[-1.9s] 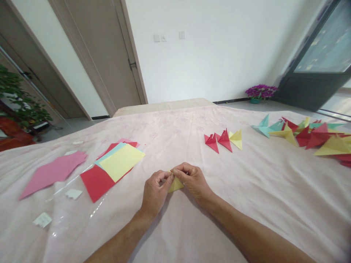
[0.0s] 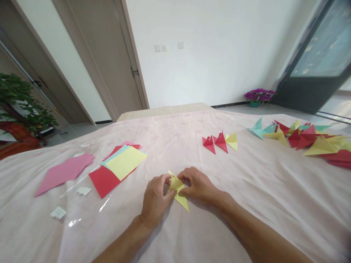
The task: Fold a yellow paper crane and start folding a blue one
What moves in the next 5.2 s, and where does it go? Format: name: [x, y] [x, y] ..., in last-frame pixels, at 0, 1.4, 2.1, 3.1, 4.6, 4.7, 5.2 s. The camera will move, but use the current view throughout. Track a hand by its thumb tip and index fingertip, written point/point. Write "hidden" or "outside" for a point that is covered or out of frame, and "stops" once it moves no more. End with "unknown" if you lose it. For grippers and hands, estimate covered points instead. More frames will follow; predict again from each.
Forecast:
left hand: [171, 189]/[172, 179] [184, 207]/[174, 171] [169, 184]/[168, 176] [171, 187]/[170, 182] [179, 193]/[176, 184] [178, 194]/[176, 183] [180, 198]/[175, 180]
right hand: [183, 191]/[179, 183] [184, 200]/[179, 184] [183, 181]/[181, 181] [182, 182]/[180, 181] [188, 184]/[179, 179] [187, 184]/[179, 178] [187, 197]/[178, 186]

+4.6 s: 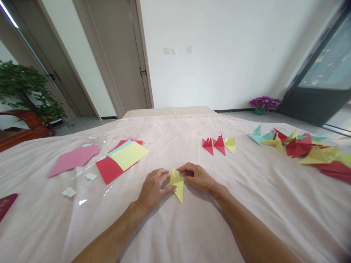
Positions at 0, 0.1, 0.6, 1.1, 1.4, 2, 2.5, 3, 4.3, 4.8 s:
left hand: [176, 186]/[174, 178] [175, 186]/[174, 177] [176, 190]/[173, 175] [170, 181]/[170, 176] [166, 177]/[167, 175] [169, 178]/[171, 176] [171, 175]/[174, 175] [171, 170]/[172, 173] stops
right hand: [185, 178]/[177, 174] [184, 179]/[177, 173] [183, 190]/[175, 180] [192, 180]/[179, 173] [183, 177]/[177, 169] [177, 176]/[176, 173] [176, 174]/[177, 174] stops

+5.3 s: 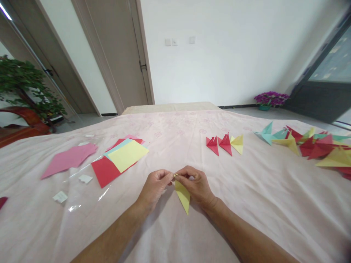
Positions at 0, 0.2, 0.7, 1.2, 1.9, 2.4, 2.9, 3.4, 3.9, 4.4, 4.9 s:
yellow paper crane: [183, 193] [184, 193] [183, 194] [183, 194] [185, 192] [186, 193] [185, 191] [182, 183] [180, 182] [181, 183] [182, 185]
left hand: [174, 174]/[175, 179] [175, 174]/[175, 180] [175, 175]/[175, 181] [174, 175]/[176, 180] [178, 176]/[177, 179] [176, 178]/[176, 180] [180, 181]/[176, 175] [176, 181]/[177, 182] [174, 181]/[178, 176] [175, 183]/[177, 183] [177, 183]/[180, 186]
right hand: [176, 176]/[176, 178] [177, 176]/[176, 179] [179, 178]/[177, 180] [180, 178]/[178, 181] [180, 177]/[179, 179] [181, 177]/[180, 180] [180, 180]/[178, 174] [193, 181]/[182, 168] [186, 180]/[181, 176] [186, 181]/[183, 179] [182, 194]/[181, 179]

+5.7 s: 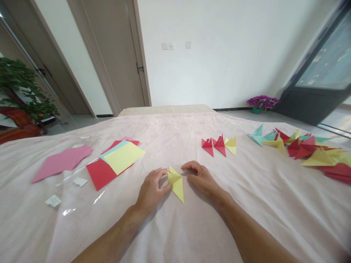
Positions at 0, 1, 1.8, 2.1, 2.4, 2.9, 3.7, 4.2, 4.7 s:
yellow paper crane: [176, 183] [177, 184] [174, 181] [175, 181] [173, 175] [176, 176] [173, 174] [172, 171] [172, 171]
left hand: [170, 183]/[170, 173] [172, 180]/[174, 183] [170, 181]/[169, 179] [168, 180]/[169, 177] [163, 177]/[166, 175] [170, 180]/[165, 171] [166, 173]/[169, 167] [174, 180]/[173, 175] [168, 175]/[162, 166]
right hand: [193, 179]/[183, 170] [184, 180]/[181, 177] [196, 181]/[184, 173] [189, 177]/[182, 172] [181, 178]/[177, 164] [180, 179]/[182, 179] [176, 175]/[178, 178] stops

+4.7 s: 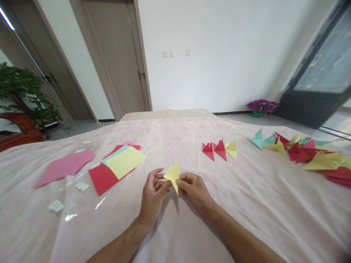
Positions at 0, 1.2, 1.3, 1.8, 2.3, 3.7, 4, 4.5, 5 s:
yellow paper crane: [173, 175] [170, 175] [170, 175] [171, 175] [172, 175] [175, 184] stops
left hand: [170, 179]/[163, 170] [171, 183]/[169, 185] [171, 183]/[170, 185] [173, 181]/[164, 176] [173, 182]/[168, 176] [177, 195]/[170, 173] [168, 182]/[167, 173] [164, 181]/[166, 176] [167, 176]/[167, 174]
right hand: [176, 181]/[176, 183] [176, 184]/[176, 177] [176, 183]/[177, 175] [179, 180]/[179, 175] [181, 181]/[180, 171] [184, 187]/[177, 178] [186, 185]/[178, 177] [185, 184]/[178, 177] [177, 175]/[175, 170]

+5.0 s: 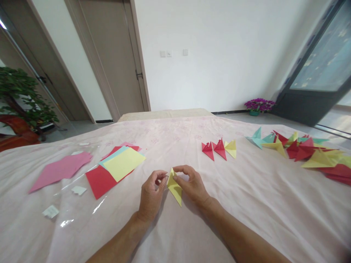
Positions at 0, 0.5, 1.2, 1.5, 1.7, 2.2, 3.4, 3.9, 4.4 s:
right hand: [176, 176]/[175, 171] [175, 179]/[172, 179] [174, 180]/[171, 181] [174, 180]/[172, 181] [174, 180]/[171, 181] [174, 179]/[172, 181] [171, 181]/[171, 180] [173, 183]/[170, 182] [173, 183]/[170, 180]

